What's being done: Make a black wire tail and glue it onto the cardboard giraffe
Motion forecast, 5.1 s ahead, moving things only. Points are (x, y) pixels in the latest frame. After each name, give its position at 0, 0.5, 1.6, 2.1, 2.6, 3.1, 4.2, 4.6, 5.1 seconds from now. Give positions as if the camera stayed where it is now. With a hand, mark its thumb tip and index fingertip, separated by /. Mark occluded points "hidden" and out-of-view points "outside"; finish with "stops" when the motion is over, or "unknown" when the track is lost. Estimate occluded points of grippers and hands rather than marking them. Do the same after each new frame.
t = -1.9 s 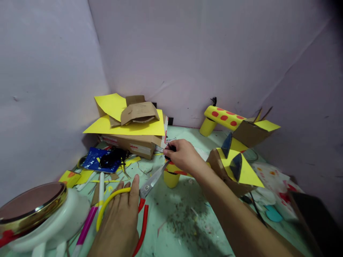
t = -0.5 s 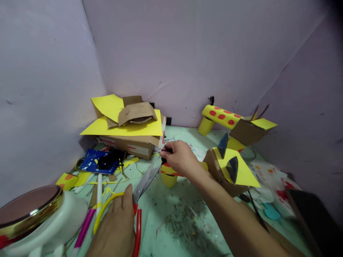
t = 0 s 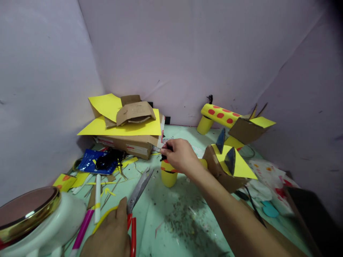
scissors with red and yellow handles: (129, 207) (133, 201) stops
black wire tail tuft: (166, 151) (166, 156) (162, 149) (158, 153) (157, 154) (157, 155) (161, 154) (161, 150) (155, 153)
left hand: (118, 228)/(124, 201) (132, 198)/(133, 183) (169, 150)/(167, 153) (163, 149)/(159, 150) (162, 148)/(158, 150) (152, 148)/(152, 148) (154, 151)/(151, 154) (171, 155)/(168, 157) (161, 157)/(159, 160)
right hand: (163, 152)/(163, 156) (167, 135)/(168, 132) (183, 172)/(181, 144) (162, 166)/(169, 162) (167, 160)/(165, 162) (172, 161)/(168, 160) (168, 162)/(166, 164) stops

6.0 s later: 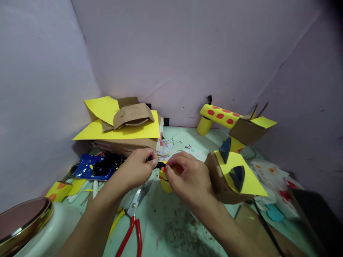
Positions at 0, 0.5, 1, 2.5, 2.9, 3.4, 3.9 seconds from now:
left hand: (158, 161)/(155, 166) (162, 165)/(161, 165) (145, 155)/(149, 147) (163, 165)/(162, 168) (163, 164)/(163, 166) (167, 164)/(165, 164) (158, 158)/(160, 156)
right hand: (170, 167)/(167, 169) (170, 167)/(167, 169) (170, 167)/(167, 170) (170, 160)/(168, 155) (175, 159)/(169, 153) (175, 170)/(164, 168) (176, 166)/(170, 163)

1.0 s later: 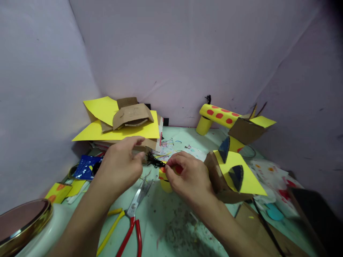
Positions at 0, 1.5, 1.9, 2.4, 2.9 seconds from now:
left hand: (144, 156)/(148, 147) (162, 165)/(161, 168) (162, 164)/(162, 166) (166, 164)/(164, 165) (157, 159)/(159, 156)
right hand: (169, 167)/(166, 170) (169, 161)/(167, 155) (174, 159)/(168, 153) (174, 170)/(163, 168) (175, 166)/(169, 163)

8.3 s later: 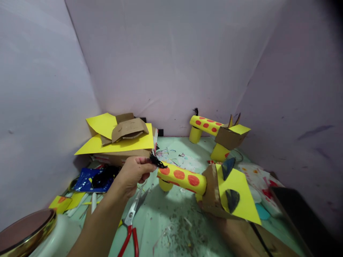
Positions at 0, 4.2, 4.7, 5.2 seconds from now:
smaller yellow spotted cardboard giraffe: hidden hidden (206, 182) (196, 147)
black wire tail tuft: (156, 161) (157, 156) (163, 137) (167, 123)
left hand: (157, 167)/(155, 168) (169, 163)/(165, 166) (176, 166)/(170, 157) (171, 167)/(165, 157)

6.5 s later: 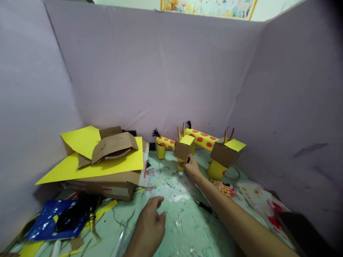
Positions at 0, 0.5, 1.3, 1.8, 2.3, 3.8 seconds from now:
smaller yellow spotted cardboard giraffe: (178, 148) (178, 148) (177, 150) (178, 151) (178, 151) (182, 154)
black wire tail tuft: (157, 133) (158, 133) (162, 130) (166, 132) stops
left hand: (161, 213)/(164, 200) (161, 213)/(164, 200) (160, 212)/(162, 200) (160, 213)/(163, 201) (160, 213)/(164, 201) outside

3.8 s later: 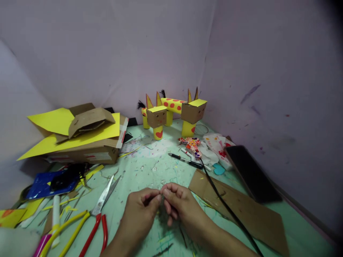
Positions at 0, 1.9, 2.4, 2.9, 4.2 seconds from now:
left hand: (164, 197)/(168, 206) (148, 193)/(153, 196) unknown
right hand: (161, 188)/(161, 197) (166, 126)/(170, 112) (157, 123)/(155, 113) (152, 124)/(154, 113) (156, 125)/(157, 112)

